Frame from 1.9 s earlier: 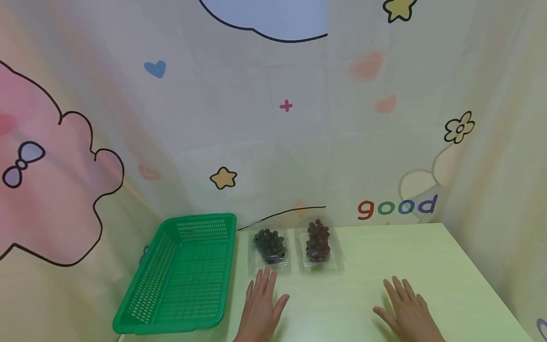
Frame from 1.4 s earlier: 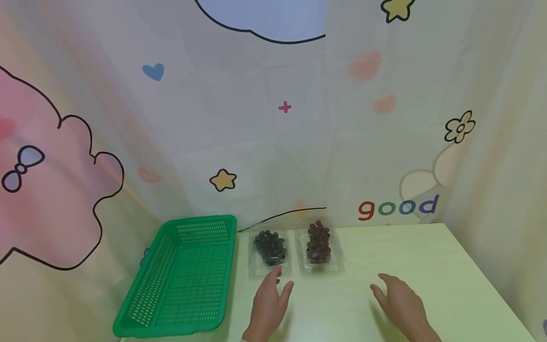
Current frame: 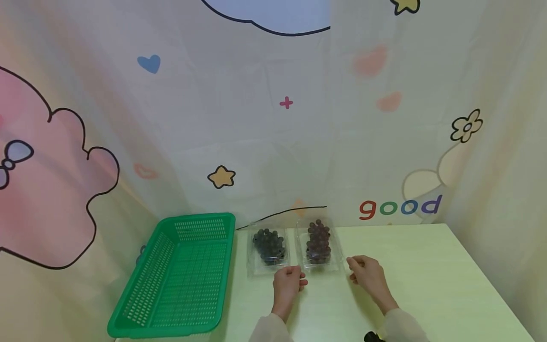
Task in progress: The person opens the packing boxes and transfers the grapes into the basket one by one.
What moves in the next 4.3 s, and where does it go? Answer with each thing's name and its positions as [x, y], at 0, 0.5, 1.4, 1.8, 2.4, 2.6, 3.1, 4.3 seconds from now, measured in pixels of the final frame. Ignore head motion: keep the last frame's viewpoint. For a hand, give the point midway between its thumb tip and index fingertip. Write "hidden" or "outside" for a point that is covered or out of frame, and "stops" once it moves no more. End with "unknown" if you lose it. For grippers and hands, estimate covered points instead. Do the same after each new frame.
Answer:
clear plastic box of red grapes: [319, 245] [319, 245] [320, 244] [320, 247] [321, 251] [322, 254] [323, 260] [324, 275]
left hand: [302, 261] [304, 259] [307, 258] [309, 261] [308, 266] [308, 268] [308, 274] [308, 289]
right hand: [347, 254] [343, 252] [340, 254] [340, 258] [340, 264] [340, 267] [342, 271] [344, 289]

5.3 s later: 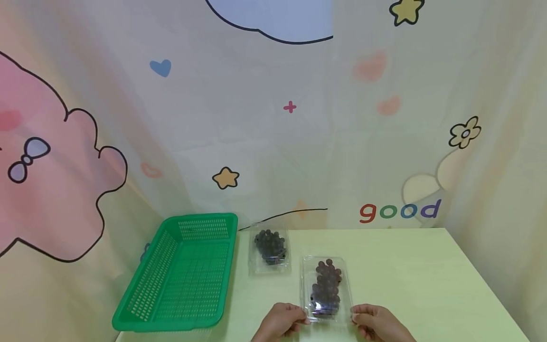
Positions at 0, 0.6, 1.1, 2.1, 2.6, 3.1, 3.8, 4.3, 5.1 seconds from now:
clear plastic box of red grapes: [326, 290] [326, 296] [328, 301] [327, 306] [328, 305] [328, 306] [326, 306] [324, 308] [323, 311]
left hand: [308, 305] [307, 314] [308, 319] [308, 324] [308, 324] [307, 324] [309, 329] [313, 334] outside
right hand: [347, 305] [350, 315] [352, 321] [353, 324] [353, 324] [353, 323] [355, 322] [355, 317] [356, 310]

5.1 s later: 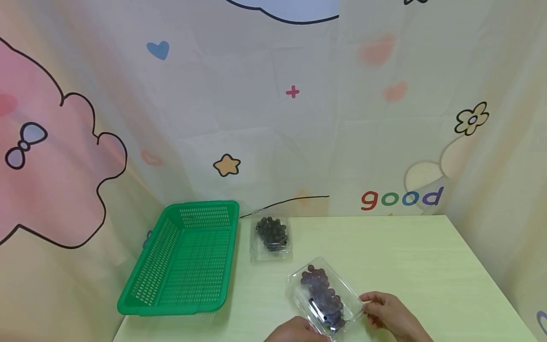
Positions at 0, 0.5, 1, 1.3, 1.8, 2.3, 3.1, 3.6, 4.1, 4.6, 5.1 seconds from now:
clear plastic box of red grapes: [324, 297] [324, 299] [326, 300] [326, 300] [328, 302] [331, 305] [333, 307] stops
left hand: [325, 332] [336, 320] [314, 318] [300, 305] [290, 289] [296, 297] [298, 305] stops
right hand: [356, 296] [356, 292] [356, 287] [356, 286] [356, 282] [357, 280] [358, 276] [358, 268] [350, 267] [338, 276] [326, 283]

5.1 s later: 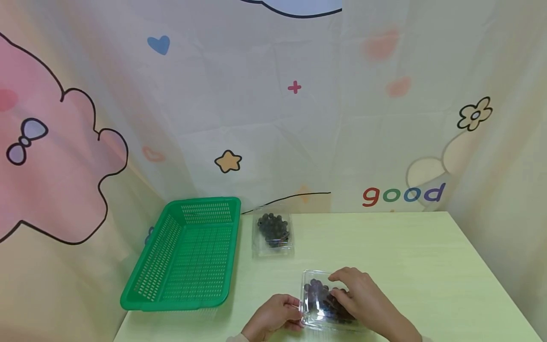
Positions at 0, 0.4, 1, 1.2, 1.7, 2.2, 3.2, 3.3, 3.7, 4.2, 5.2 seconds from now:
right hand: [328, 279] [321, 285] [311, 291] [306, 296] [303, 304] [304, 306] [304, 305] [305, 305] [305, 309] stops

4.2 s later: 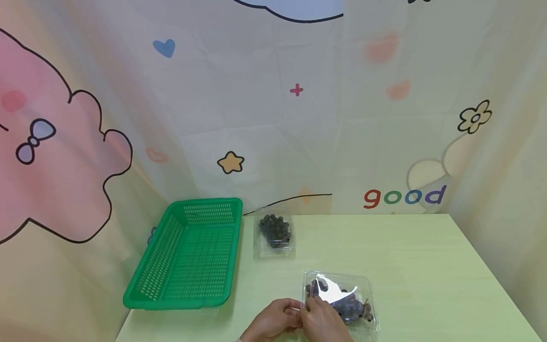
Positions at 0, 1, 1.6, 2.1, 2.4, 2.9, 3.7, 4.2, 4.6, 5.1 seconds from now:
right hand: [308, 309] [309, 309] [308, 309] [306, 308] [307, 304] [310, 303] [321, 300] [325, 299] [328, 302] [333, 303]

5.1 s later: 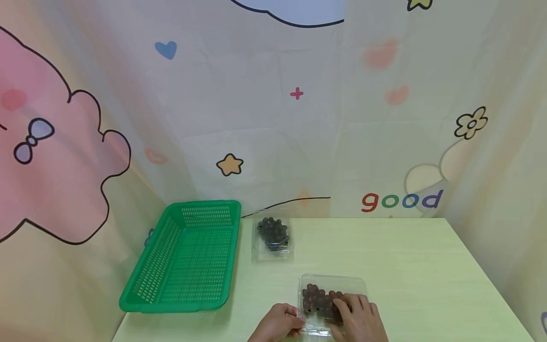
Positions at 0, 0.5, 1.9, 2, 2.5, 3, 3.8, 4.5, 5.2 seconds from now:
right hand: [331, 306] [337, 307] [350, 306] [350, 306] [350, 306] [358, 300] [356, 298] [361, 288] [364, 271]

